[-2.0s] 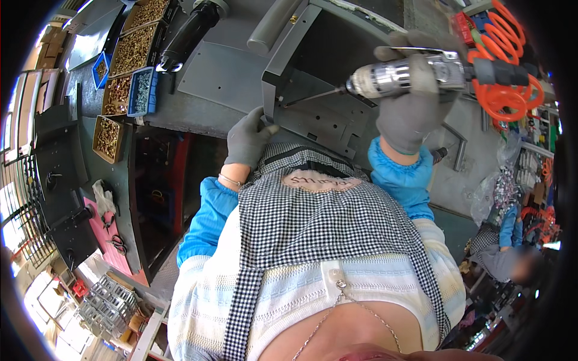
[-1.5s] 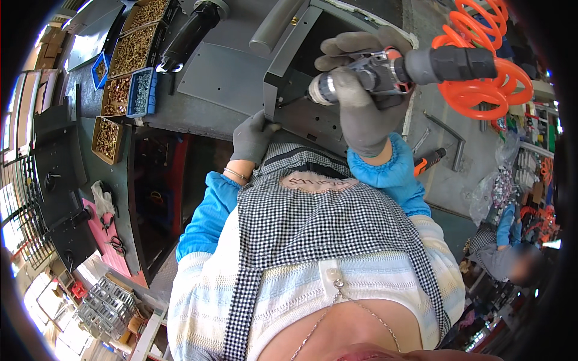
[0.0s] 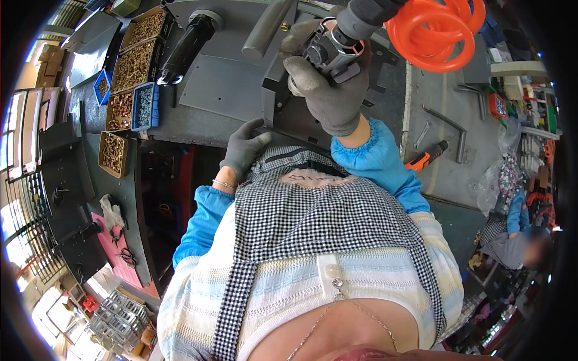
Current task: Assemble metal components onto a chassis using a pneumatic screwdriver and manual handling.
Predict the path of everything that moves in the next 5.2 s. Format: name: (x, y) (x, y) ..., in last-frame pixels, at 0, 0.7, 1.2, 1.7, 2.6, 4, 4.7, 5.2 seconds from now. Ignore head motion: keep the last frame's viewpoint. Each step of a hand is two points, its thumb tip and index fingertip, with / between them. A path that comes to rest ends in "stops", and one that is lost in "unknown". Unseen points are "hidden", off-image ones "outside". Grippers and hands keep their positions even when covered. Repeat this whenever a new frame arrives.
silver pneumatic screwdriver: (327, 50) (334, 59) (339, 51) (397, 40) (353, 34) (336, 7) stops
gray metal chassis: (284, 90) (284, 90) (284, 90) (284, 90) (284, 90) (284, 90) (307, 76) (304, 77)
left hand: (271, 137)/(264, 123) (243, 135)/(245, 126) (240, 128)/(242, 123) (235, 121)/(241, 118) (223, 121)/(232, 116) (155, 75)/(156, 73) (188, 15)/(178, 20) (187, 14)/(179, 19)
right hand: (290, 60)/(304, 33) (291, 77)/(303, 33) (295, 64)/(312, 23) (389, 51)/(421, 27) (326, 40)/(330, 16) (308, 10)/outside (294, 17)/outside (301, 11)/outside

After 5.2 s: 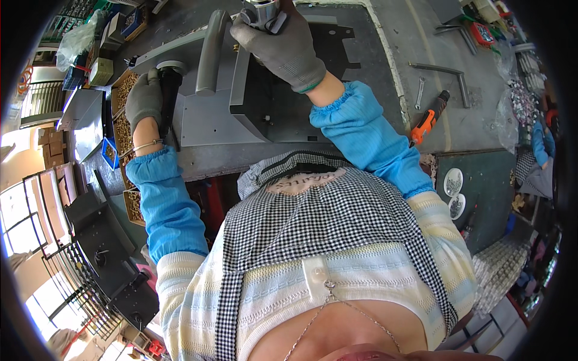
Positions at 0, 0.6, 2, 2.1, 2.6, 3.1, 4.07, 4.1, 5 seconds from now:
silver pneumatic screwdriver: (261, 14) (258, 24) (264, 20) (265, 20) (264, 19) (263, 18) (468, 68) (471, 75) (493, 109)
gray metal chassis: (264, 90) (263, 91) (264, 90) (264, 90) (265, 90) (265, 90) (270, 79) (271, 78) (283, 30)
left hand: (152, 69)/(149, 75) (152, 69)/(150, 73) (152, 68)/(150, 73) (152, 68)/(150, 74) (153, 69)/(151, 74) (153, 71)/(150, 74) (220, 50)/(222, 41) (221, 53)/(224, 43) (216, 54)/(209, 47)
right hand: (232, 33)/(245, 2) (228, 50)/(244, 11) (232, 46)/(249, 10) (231, 47)/(248, 12) (235, 47)/(244, 15) (234, 46)/(245, 13) (466, 60)/(474, 35) (471, 65)/(481, 42) (512, 124)/(524, 93)

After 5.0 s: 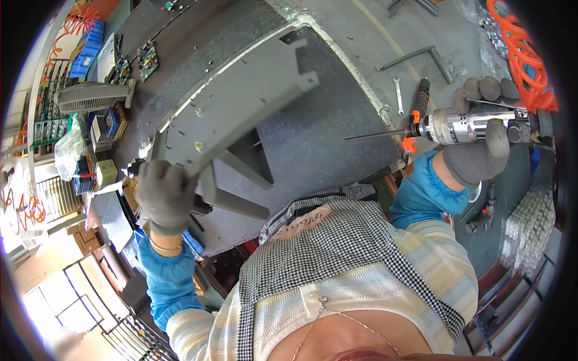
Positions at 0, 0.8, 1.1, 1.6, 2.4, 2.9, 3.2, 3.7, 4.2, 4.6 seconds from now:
silver pneumatic screwdriver: (471, 127) (491, 155) (447, 113) (414, 99) (409, 119) (413, 114) (465, 124) (496, 198) (445, 174) (442, 175)
gray metal chassis: (237, 117) (246, 145) stops
left hand: (190, 175)/(181, 177) (241, 212)/(237, 203) (213, 196)/(203, 179) (279, 200)/(265, 177) (279, 198)/(253, 174) (280, 197)/(250, 170) (214, 193)/(212, 170) (234, 195)/(250, 189) (218, 196)/(245, 189) (233, 197)/(239, 187)
right hand: (497, 140)/(507, 84) (519, 169)/(530, 116) (444, 106)/(457, 66) (406, 87)/(423, 58) (396, 114)/(409, 66) (390, 117)/(391, 77) (445, 115)/(462, 83) (523, 226)/(540, 147) (486, 200)/(486, 114) (481, 190)/(475, 118)

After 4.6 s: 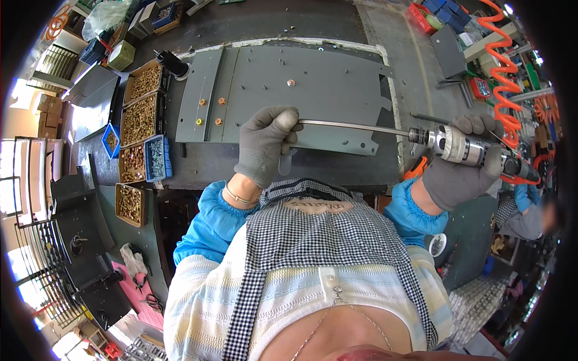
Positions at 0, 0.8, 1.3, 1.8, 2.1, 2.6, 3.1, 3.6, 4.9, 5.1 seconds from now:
silver pneumatic screwdriver: (474, 152) (472, 139) (455, 128) (374, 88) (393, 117) (400, 81) (414, 89) (420, 88) (435, 101) (426, 93)
thin dark pointed file: (184, 149) (184, 149) (184, 149) (184, 149) (184, 149) (178, 134) (205, 76) (274, 69) hidden hidden
small brass screw: (298, 121) (304, 116) (306, 126) (265, 156) (253, 166) (272, 153) (276, 130) (281, 116) (294, 106) (289, 105)
left hand: (291, 112)/(293, 112) (301, 153)/(295, 114) (302, 154)/(298, 118) (308, 160)/(303, 126) (222, 138)/(198, 129) (179, 150)/(175, 153) (179, 89)/(178, 77) (261, 69)/(256, 59) (334, 53)/(328, 46) (364, 76)/(357, 64)
right hand: (497, 157)/(496, 127) (501, 145)/(497, 110) (475, 128)/(482, 80) (351, 96)/(320, 33) (363, 121)/(335, 51) (360, 77)/(343, 17) (385, 99)/(387, 22) (394, 95)/(404, 20) (425, 110)/(439, 39) (416, 109)/(426, 35)

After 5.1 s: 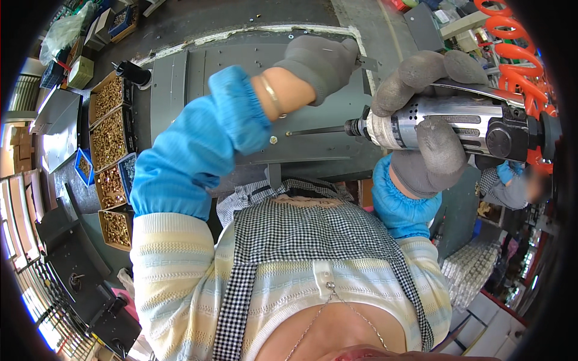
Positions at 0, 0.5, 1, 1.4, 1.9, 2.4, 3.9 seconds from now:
silver pneumatic screwdriver: (444, 122) (445, 131) (446, 137) (407, 119) (409, 119) (421, 122) (495, 124)
thin dark pointed file: hidden hidden (249, 38) (125, 120) (147, 136) hidden hidden
left hand: (348, 68)/(338, 54) (339, 57)/(329, 47) (220, 6)/(231, 6) (100, 137)/(109, 126) (136, 142)/(142, 140) (133, 150)/(135, 151) (241, 91)/(246, 108)
right hand: (430, 135)/(452, 58) (418, 129)/(433, 44) (407, 137)/(421, 53) (354, 125)/(374, 18) (383, 114)/(354, 45) (378, 137)/(353, 97) (498, 125)/(504, 89)

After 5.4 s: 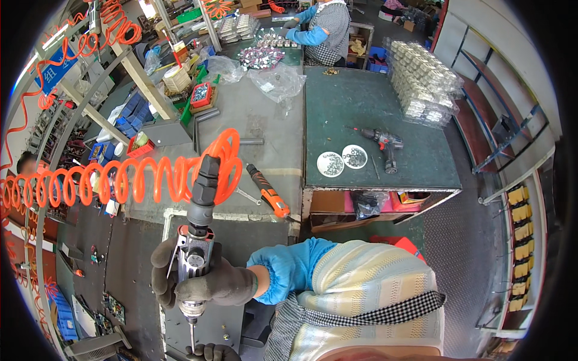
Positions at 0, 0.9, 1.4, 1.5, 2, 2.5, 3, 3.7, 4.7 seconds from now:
silver pneumatic screwdriver: (193, 266) (204, 253) (184, 265) (175, 263) (151, 295) (121, 334) (125, 336) (124, 338) (138, 344)
small brass screw: (193, 350) (170, 334) (178, 310) (181, 302) (185, 310) (182, 317) (183, 318) stops
left hand: (185, 360)/(189, 352) (186, 352)/(191, 343) (220, 338)/(214, 336) (217, 336)/(211, 335) (219, 337)/(211, 336) (218, 335)/(212, 335) (219, 335)/(212, 334) (218, 334)/(211, 334) (224, 333)/(217, 333)
right hand: (183, 296)/(157, 258) (188, 287)/(166, 240) (181, 270)/(152, 245) (174, 261)/(145, 233) (141, 297)/(124, 285) (106, 342)/(90, 329) (105, 342)/(92, 329) (107, 345)/(101, 336) (99, 344)/(100, 336)

